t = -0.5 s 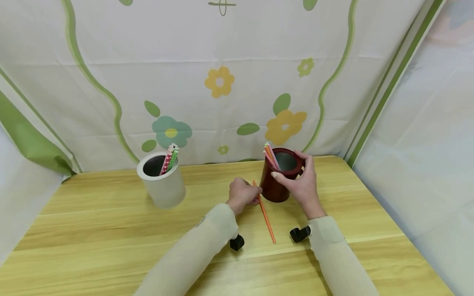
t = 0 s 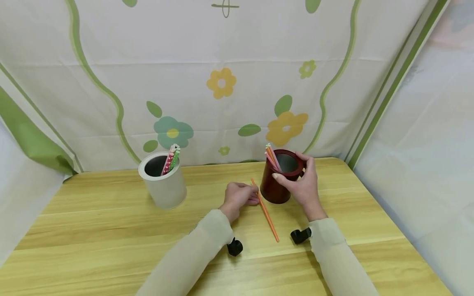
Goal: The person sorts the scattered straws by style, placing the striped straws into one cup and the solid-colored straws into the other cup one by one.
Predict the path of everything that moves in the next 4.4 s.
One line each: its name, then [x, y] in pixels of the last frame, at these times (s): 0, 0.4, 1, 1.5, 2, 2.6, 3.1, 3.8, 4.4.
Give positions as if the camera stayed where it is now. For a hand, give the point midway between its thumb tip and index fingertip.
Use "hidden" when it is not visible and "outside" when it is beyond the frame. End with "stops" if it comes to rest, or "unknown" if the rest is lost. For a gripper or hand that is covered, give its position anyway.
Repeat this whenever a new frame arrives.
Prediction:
solid orange straw: [265, 210] [265, 209] [263, 207] [251, 196] [240, 175] [243, 154] [252, 147] [267, 156] hidden
left hand: [258, 191] [256, 190] [252, 188] [239, 179] [228, 162] [226, 145] [239, 139] [262, 149] unknown

